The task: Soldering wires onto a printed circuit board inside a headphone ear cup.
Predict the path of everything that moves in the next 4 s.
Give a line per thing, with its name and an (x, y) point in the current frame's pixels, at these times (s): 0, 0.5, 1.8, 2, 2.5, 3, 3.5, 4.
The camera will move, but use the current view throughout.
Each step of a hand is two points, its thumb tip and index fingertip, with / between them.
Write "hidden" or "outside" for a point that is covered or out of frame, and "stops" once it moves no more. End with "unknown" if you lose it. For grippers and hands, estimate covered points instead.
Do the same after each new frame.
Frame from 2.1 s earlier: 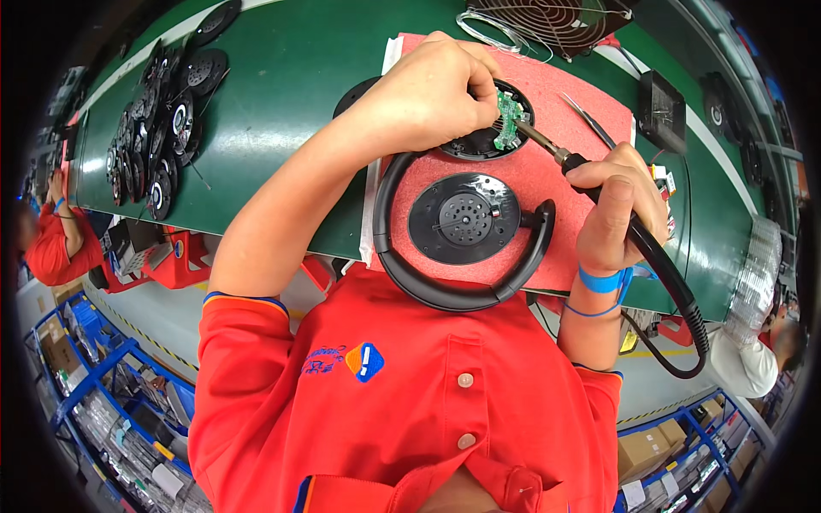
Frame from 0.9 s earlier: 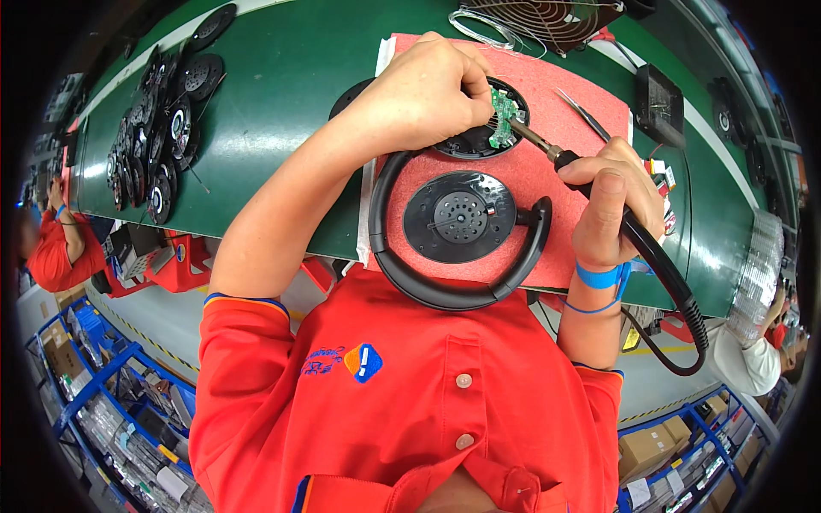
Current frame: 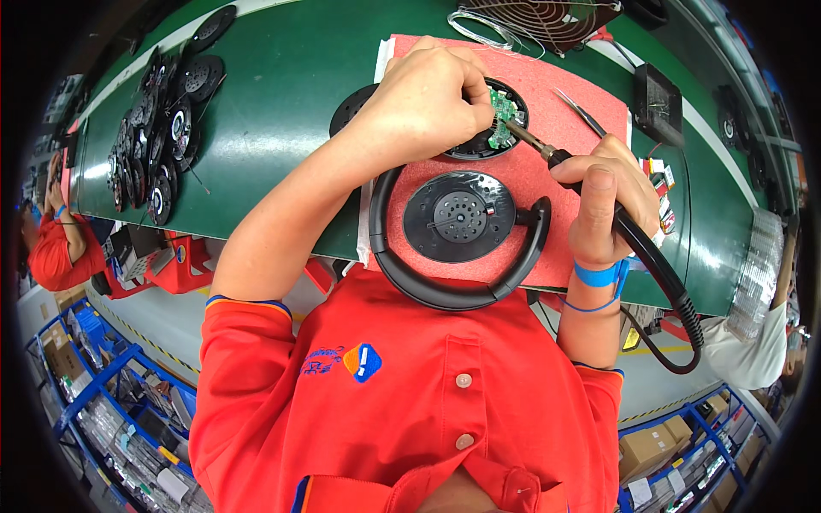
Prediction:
black soldering iron: (591, 187) (601, 189) (559, 140) (541, 127) (534, 120) (547, 123) (611, 175) (593, 190)
right hand: (593, 162)/(565, 172) (619, 172)/(584, 173) (520, 148)/(534, 124) (509, 129)/(507, 107) (508, 121)/(502, 100) (522, 111)/(517, 98) (593, 156)/(586, 144) (597, 167)/(566, 170)

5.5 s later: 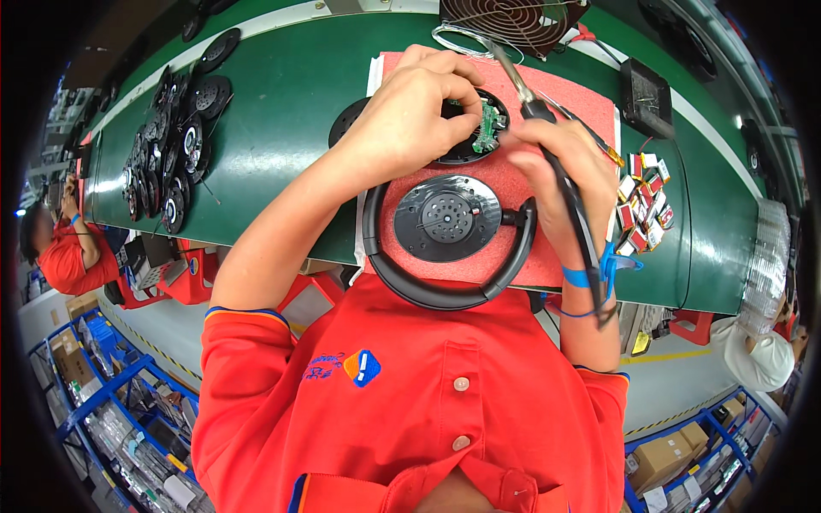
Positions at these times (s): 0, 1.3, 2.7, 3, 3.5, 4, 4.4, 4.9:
black soldering iron: (550, 150) (576, 196) (646, 257) (677, 239) (546, 134) (582, 121) (557, 135) (554, 120)
small silver battery with wires: hidden hidden (639, 232) (644, 194) (487, 176) (454, 156) (457, 151) (459, 146)
left hand: (468, 119)/(468, 113) (465, 116)/(466, 115) (455, 105)/(448, 97) (470, 97)/(469, 91) (492, 124)/(504, 114) (451, 114)/(460, 97) (459, 179)/(477, 166) (474, 109)/(470, 100)
right hand: (516, 152)/(519, 128) (567, 170)/(540, 176) (625, 249)/(635, 245) (642, 209)/(660, 209) (495, 120)/(510, 116) (529, 91)/(546, 83) (515, 120)/(520, 111) (494, 118)/(518, 97)

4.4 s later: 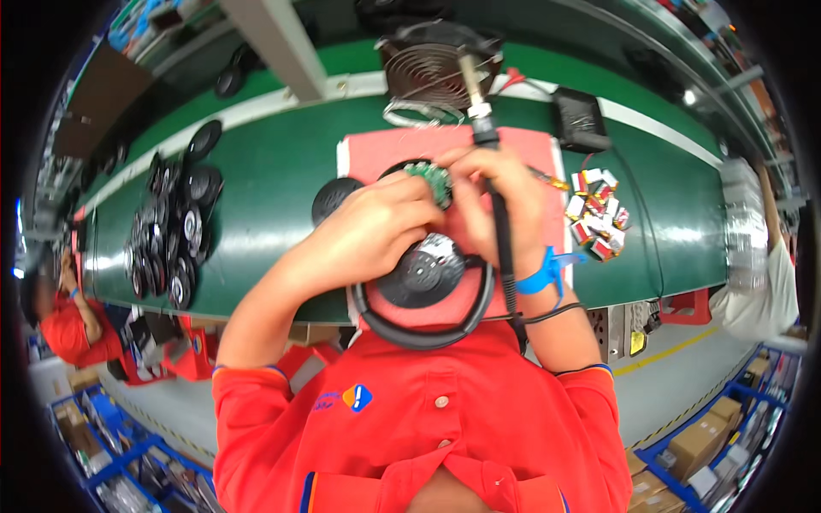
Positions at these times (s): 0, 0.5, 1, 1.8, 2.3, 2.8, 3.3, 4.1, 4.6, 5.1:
black soldering iron: (494, 180) (489, 167) (493, 160) (487, 159) (514, 166) (501, 158) (493, 163) (519, 225) (510, 223) (508, 222)
small silver battery with wires: (397, 215) (401, 209) (404, 202) (393, 200) (385, 195) (378, 190) (371, 188) (383, 192) (388, 194) (390, 194)
left hand: (422, 235)/(435, 221) (423, 175)/(418, 168) (425, 180)/(425, 173) (422, 179)/(423, 178) (445, 191)/(439, 180) (432, 186)/(428, 176) (419, 183)/(418, 177) (423, 193)/(424, 184) stops
right hand: (458, 175)/(458, 169) (440, 178)/(455, 157) (445, 176)/(460, 150) (441, 178)/(453, 151) (466, 183)/(489, 156) (452, 176)/(469, 149) (456, 171)/(464, 149) (517, 205)/(502, 219) (488, 195)/(483, 212) (489, 197)/(484, 213)

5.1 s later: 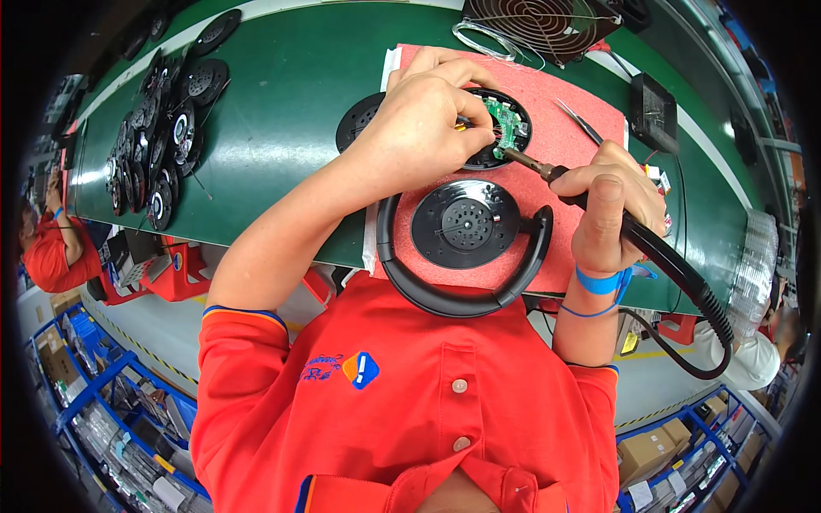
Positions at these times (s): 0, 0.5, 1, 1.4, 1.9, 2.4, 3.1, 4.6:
black soldering iron: (599, 206) (611, 211) (597, 203) (600, 209) (549, 266) (669, 171) (728, 108) (678, 226)
black headphones with exposed circuit board: (464, 208) (464, 208) (464, 208) (464, 208) (462, 202) (634, 117) (725, 81) hidden
black headphones with exposed circuit board: hidden hidden hidden hidden hidden hidden outside (475, 176)
left hand: (481, 134)/(484, 126) (482, 135)/(487, 129) (480, 137)/(481, 134) (484, 138)/(482, 135) (509, 186)/(514, 174) outside outside (453, 201)/(480, 167)
right hand: (593, 173)/(566, 184) (627, 182)/(583, 186) (606, 172)/(570, 182) (602, 175)/(570, 185) (489, 308)/(522, 280) (589, 335)/(614, 318) (718, 106)/(731, 104) (644, 203)/(665, 210)

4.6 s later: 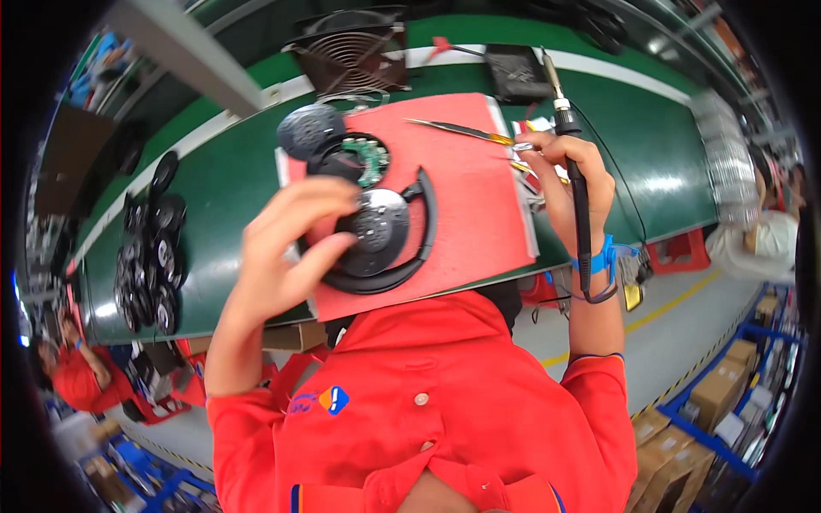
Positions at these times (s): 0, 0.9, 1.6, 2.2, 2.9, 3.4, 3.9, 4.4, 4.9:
black soldering iron: (573, 156) (415, 140) (435, 135) (433, 133) (427, 137) (423, 140) (458, 120) (438, 190) (442, 191)
small silver battery with wires: (525, 146) (341, 139) (337, 167) (356, 197) hidden hidden hidden hidden hidden
left hand: (344, 241)/(346, 208) (327, 147)/(323, 136) (356, 172)/(355, 162) (364, 163)/(367, 164) (355, 161)/(363, 165) (356, 164)/(360, 168) (357, 174)/(354, 172) stops
right hand: (532, 157)/(548, 151) (363, 170)/(377, 136) (388, 162)/(394, 133) (382, 164)/(400, 129) unknown

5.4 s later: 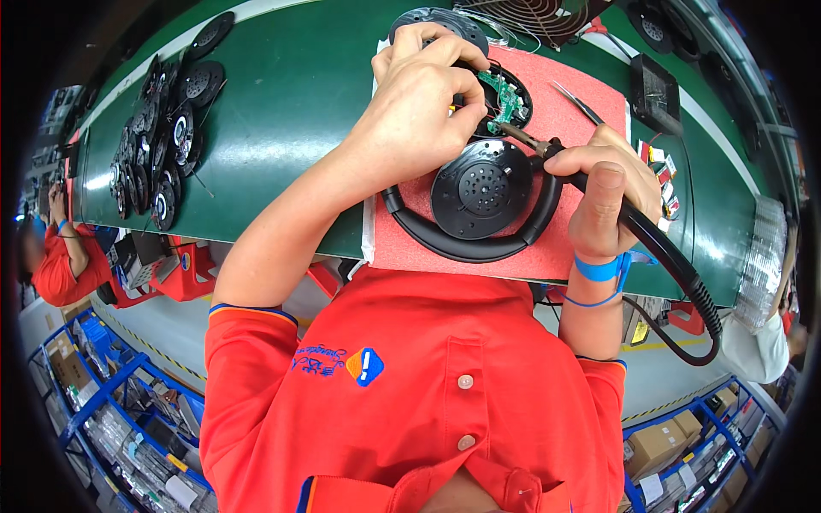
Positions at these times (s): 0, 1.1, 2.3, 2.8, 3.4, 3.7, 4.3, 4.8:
black soldering iron: (597, 191) (599, 189) (600, 219) (643, 308) (678, 4) (678, 10) (650, 162) (564, 154)
black headphones with exposed circuit board: (477, 169) (477, 169) (467, 167) (543, 205) outside outside hidden hidden
black headphones with exposed circuit board: hidden hidden hidden outside outside (292, 132) (472, 184) (487, 191)
left hand: (473, 108)/(466, 106) (475, 106)/(472, 101) (469, 108)/(466, 99) outside (145, 17)/(141, 15) (243, 123)/(241, 122) (489, 92)/(479, 75) (273, 74)/(269, 57)
right hand: (586, 156)/(561, 164) (585, 150)/(565, 158) (557, 267)/(570, 212) (606, 318)/(616, 325) (669, 9)/outside outside (609, 171)/(622, 159) (540, 153)/(541, 149)

